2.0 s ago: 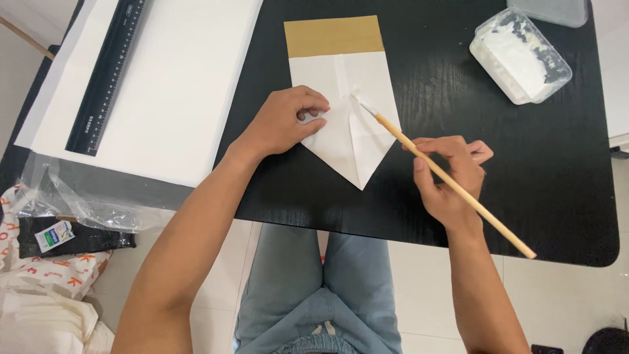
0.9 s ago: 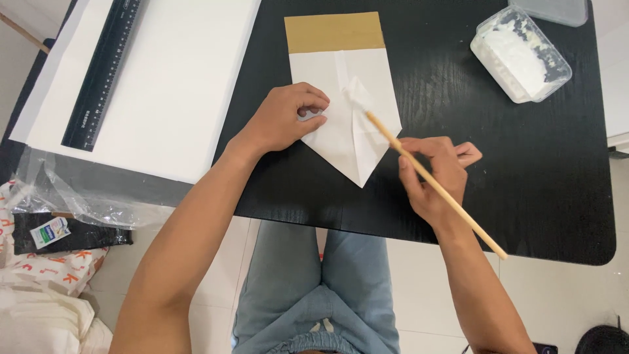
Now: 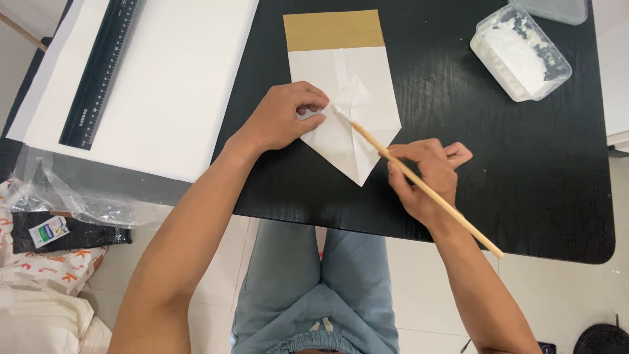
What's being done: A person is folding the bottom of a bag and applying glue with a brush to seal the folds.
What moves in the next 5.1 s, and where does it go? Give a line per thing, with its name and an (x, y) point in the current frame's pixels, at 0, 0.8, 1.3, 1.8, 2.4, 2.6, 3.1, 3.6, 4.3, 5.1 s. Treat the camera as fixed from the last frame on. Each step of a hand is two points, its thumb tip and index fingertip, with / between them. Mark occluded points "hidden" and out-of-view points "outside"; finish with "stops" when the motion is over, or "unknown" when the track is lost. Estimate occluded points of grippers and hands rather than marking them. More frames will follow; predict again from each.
wooden-handled glue brush: (417, 180) (414, 180) (422, 174) (420, 177) (483, 144) (478, 147) (480, 153) (445, 169) (429, 173) (506, 152)
right hand: (390, 156)/(391, 150) (384, 157)/(388, 146) (399, 149)/(401, 144) (393, 150)/(394, 146) (447, 122)/(448, 119) (437, 121)/(436, 123) (439, 123)/(435, 125) (413, 136)/(415, 133) (399, 140)/(401, 140) (483, 116)/(483, 122)

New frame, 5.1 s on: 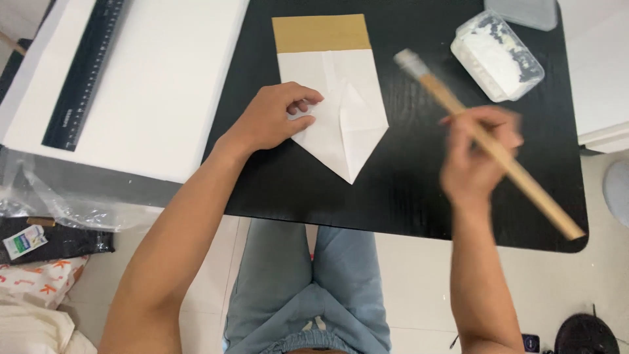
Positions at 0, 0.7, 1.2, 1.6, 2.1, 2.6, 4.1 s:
wooden-handled glue brush: (487, 144) (556, 111) (537, 116) stops
right hand: (465, 113)/(465, 119) (534, 100)/(538, 99) (486, 139)/(509, 127) (388, 113)/(387, 94) (361, 115)/(358, 102) (355, 117)/(350, 93) (354, 113)/(350, 107)

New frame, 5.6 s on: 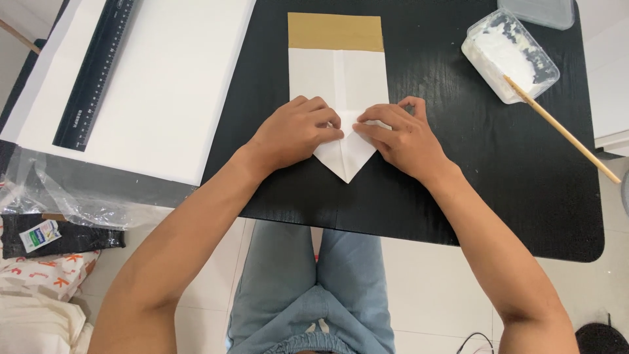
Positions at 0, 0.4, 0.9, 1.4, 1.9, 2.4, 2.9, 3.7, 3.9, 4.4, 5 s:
left hand: (329, 127)/(332, 137) (329, 127)/(335, 137) (330, 128)/(335, 139) (332, 128)/(336, 139) (332, 126)/(334, 134) (323, 127)/(327, 131) (333, 134)/(332, 141) (320, 172)/(323, 176) (321, 171)/(324, 177) (331, 139)/(337, 138) (336, 136)/(335, 143)
right hand: (369, 130)/(359, 131) (365, 130)/(356, 131) (368, 132)/(353, 135) (382, 124)/(367, 122) (377, 132)/(358, 132) (373, 159)/(366, 155) (366, 173)/(357, 174) (364, 185)/(354, 181) (365, 189)/(347, 187) (371, 188)/(348, 190) (369, 191)/(352, 186)

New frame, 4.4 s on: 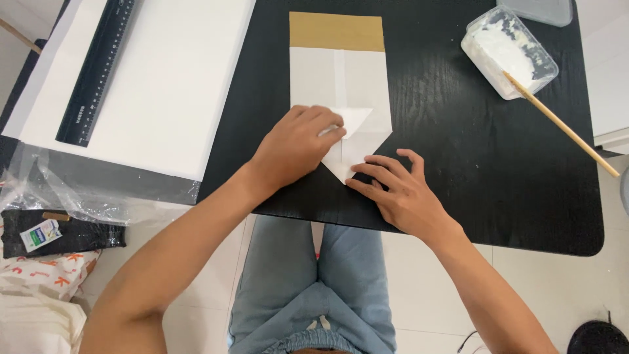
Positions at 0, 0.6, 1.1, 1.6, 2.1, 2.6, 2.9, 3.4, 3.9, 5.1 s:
white paper bag with brown band: (340, 89) (341, 88) (341, 88) (340, 90) (339, 90) (339, 107) (344, 144) (345, 113) (346, 63) (346, 64)
left hand: (332, 135)/(338, 134) (337, 132)/(335, 139) (334, 133)/(336, 140) (337, 138)/(336, 141) (330, 171)/(339, 152) (339, 236)/(338, 184) (330, 235)/(344, 217) (334, 190)/(337, 181) (339, 136)/(336, 132) (339, 137)/(339, 123)
right hand: (372, 183)/(349, 185) (370, 186)/(353, 181) (370, 185)/(353, 180) (368, 184)/(354, 176) (352, 175)/(351, 170) (347, 234)/(349, 194) (349, 237)/(351, 235) (358, 208)/(357, 184) (367, 140)/(365, 129) (371, 132)/(369, 129)

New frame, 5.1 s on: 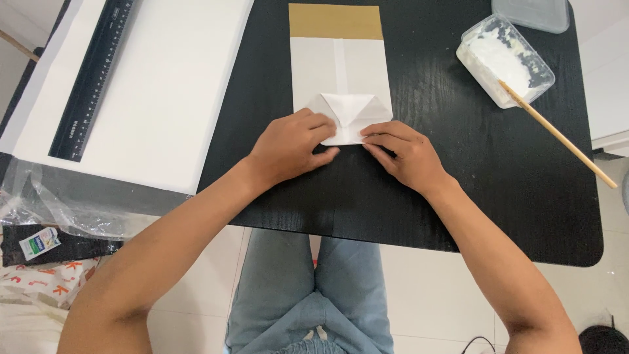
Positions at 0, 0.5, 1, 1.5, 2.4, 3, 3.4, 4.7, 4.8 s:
left hand: (334, 149)/(333, 134) (362, 148)/(359, 143) (368, 149)/(363, 141) (352, 160)/(344, 143) (330, 143)/(324, 144) (327, 145)/(322, 147) (326, 147)/(322, 148) (333, 140)/(324, 141) (334, 140)/(324, 141)
right hand: (366, 143)/(364, 141) (367, 143)/(367, 141) (369, 144)/(369, 142) (368, 144)/(367, 143) (373, 144)/(372, 138) (374, 146)/(374, 145) (374, 147)/(374, 146) (375, 139)/(377, 136) (373, 138)/(375, 132)

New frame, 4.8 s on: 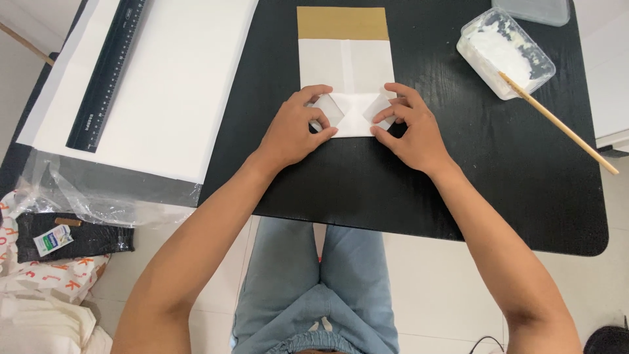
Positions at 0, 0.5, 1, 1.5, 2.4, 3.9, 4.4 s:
left hand: (336, 131)/(327, 133) (338, 133)/(328, 134) (337, 131)/(327, 129) (368, 177)/(365, 147) (363, 174)/(347, 140) (344, 160)/(340, 133) (322, 137)/(322, 122)
right hand: (374, 129)/(376, 123) (364, 116)/(365, 109) (349, 105)/(351, 104) (350, 106)/(347, 104) (351, 106)/(350, 105) (394, 150)/(374, 140) (511, 134)/(551, 133)

